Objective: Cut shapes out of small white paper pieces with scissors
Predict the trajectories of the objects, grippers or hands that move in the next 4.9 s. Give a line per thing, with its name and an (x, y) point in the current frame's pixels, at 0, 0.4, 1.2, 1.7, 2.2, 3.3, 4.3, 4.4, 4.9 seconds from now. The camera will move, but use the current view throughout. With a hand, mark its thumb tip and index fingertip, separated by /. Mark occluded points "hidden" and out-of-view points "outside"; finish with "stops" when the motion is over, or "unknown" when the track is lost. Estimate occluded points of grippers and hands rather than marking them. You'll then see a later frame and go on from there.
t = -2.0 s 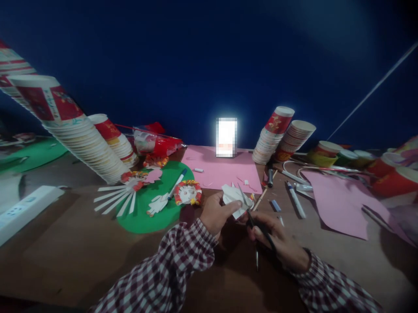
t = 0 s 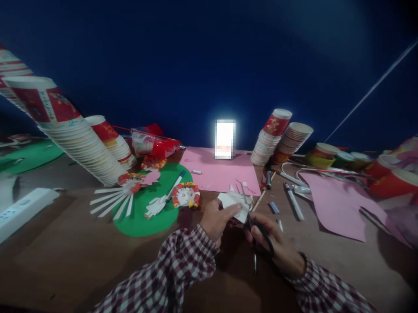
right hand: (250, 227)/(245, 231) (249, 226)/(247, 232) (249, 225)/(247, 231) (249, 225)/(246, 232) (250, 225)/(243, 228) (249, 227)/(244, 231) (250, 225)/(243, 228) (249, 225)/(243, 228) (249, 224)/(241, 223)

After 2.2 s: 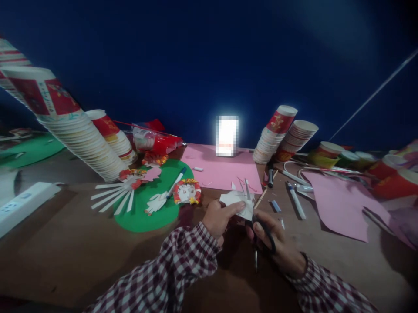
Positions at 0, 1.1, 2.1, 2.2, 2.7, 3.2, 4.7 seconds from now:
right hand: (252, 223)/(245, 226) (251, 225)/(246, 229) (252, 223)/(245, 226) (251, 223)/(245, 226) (251, 222)/(243, 220) (250, 222)/(241, 215) (251, 222)/(241, 213)

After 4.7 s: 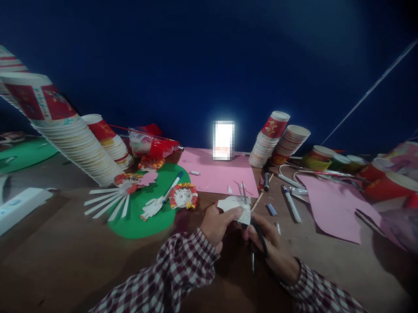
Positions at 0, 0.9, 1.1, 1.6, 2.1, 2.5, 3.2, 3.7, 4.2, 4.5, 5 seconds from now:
black-handled scissors: (249, 223) (249, 224) (249, 224) (249, 223) (249, 224) (249, 224) (250, 223) (250, 223) (250, 223) (251, 223) (261, 213)
right hand: (247, 226)/(237, 217) (247, 226)/(237, 217) (247, 226)/(237, 218) (246, 228)/(237, 216) (246, 227)/(237, 215) (247, 227)/(237, 214) (247, 226)/(237, 216) (246, 228)/(237, 216) (245, 227)/(237, 216) (245, 226)/(237, 219) (256, 215)/(250, 210)

